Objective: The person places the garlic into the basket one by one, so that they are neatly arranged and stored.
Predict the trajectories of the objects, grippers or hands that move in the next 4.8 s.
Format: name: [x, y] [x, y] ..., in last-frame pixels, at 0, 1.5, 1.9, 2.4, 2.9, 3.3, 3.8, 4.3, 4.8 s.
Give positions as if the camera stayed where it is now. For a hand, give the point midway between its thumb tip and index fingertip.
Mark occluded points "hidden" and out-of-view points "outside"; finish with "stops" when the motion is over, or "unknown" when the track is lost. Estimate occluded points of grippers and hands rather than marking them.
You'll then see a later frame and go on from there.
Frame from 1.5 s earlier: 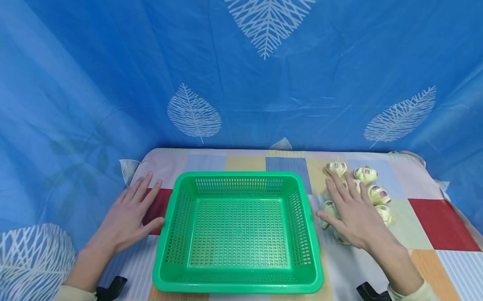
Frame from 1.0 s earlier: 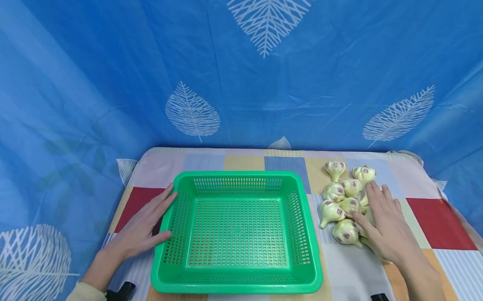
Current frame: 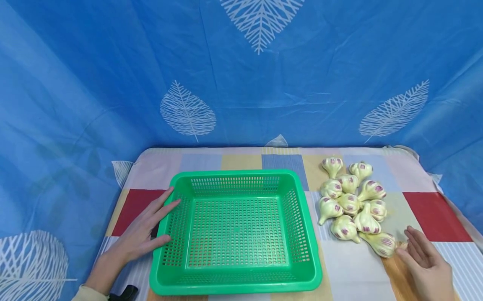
garlic bulb with purple streaks: [382, 244] [387, 245] [400, 247] [386, 231] [344, 210] [318, 205] [278, 195] [243, 194] [213, 209]
right hand: [408, 238] [386, 238] [399, 239] [386, 224] [345, 206] [315, 201] [275, 192] [238, 195] [206, 213]

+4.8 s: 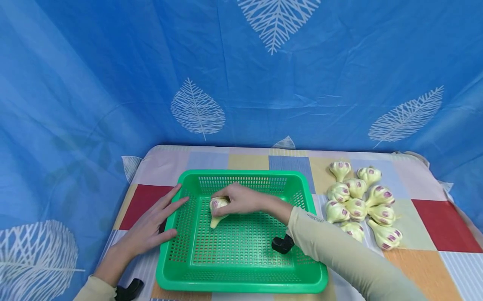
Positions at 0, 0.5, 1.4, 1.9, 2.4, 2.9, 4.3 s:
garlic bulb with purple streaks: [219, 207] [210, 207] [205, 211] stops
right hand: [213, 211] [205, 214] [200, 210] [204, 199] [230, 195] [270, 195] [378, 237]

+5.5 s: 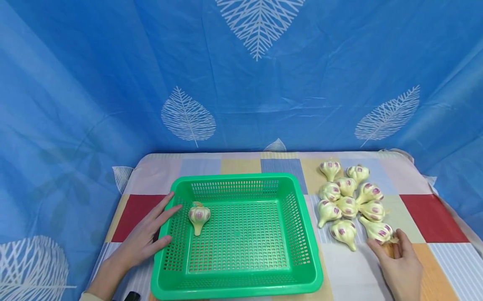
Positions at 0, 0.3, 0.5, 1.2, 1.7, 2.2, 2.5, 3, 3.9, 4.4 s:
garlic bulb with purple streaks: [379, 232] [381, 232] [381, 231] [382, 234] [389, 225] [350, 201] [319, 189] [260, 188] [222, 208] [215, 209]
right hand: [390, 235] [380, 228] [384, 229] [390, 235] [396, 226] [357, 200] [323, 187] [263, 186] [221, 210] [215, 210]

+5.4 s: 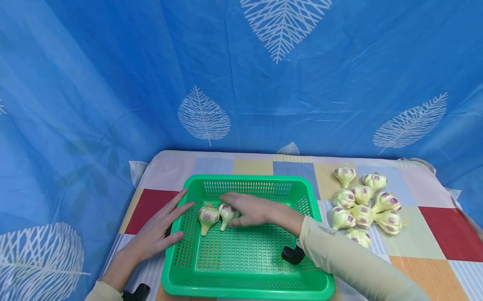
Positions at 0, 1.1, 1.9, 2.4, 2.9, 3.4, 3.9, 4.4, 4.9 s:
garlic bulb with purple streaks: [358, 238] [358, 238] [358, 238] [358, 238] [359, 240] [358, 240] [361, 240] [357, 223] [329, 209]
right hand: [225, 211] [300, 206] [385, 249] [378, 249] [359, 237] [355, 238] [359, 237] [356, 220] [325, 211]

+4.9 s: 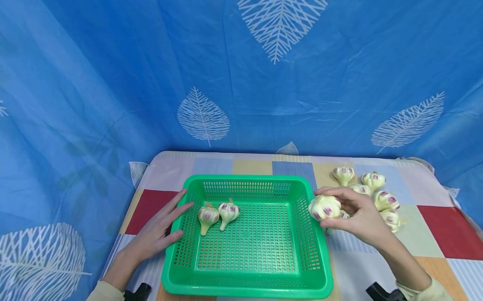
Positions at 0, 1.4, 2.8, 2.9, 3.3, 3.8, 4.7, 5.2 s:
garlic bulb with purple streaks: [325, 208] [246, 208] [257, 211] [259, 212] [274, 213] stops
right hand: [323, 210] [245, 216] [251, 217] [254, 218] [280, 209] [329, 217] [404, 243] [403, 223]

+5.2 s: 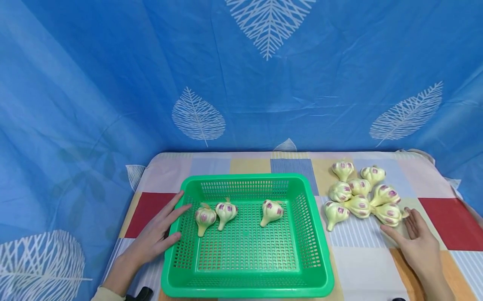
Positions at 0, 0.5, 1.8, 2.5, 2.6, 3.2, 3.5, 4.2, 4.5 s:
garlic bulb with purple streaks: [389, 214] [390, 214] [402, 206] [339, 196] [329, 196] [278, 202] [257, 205] [246, 208] [246, 209]
right hand: [404, 217] [396, 211] [409, 204] [343, 194] [332, 193] [276, 200] [253, 206] [243, 215] [243, 210]

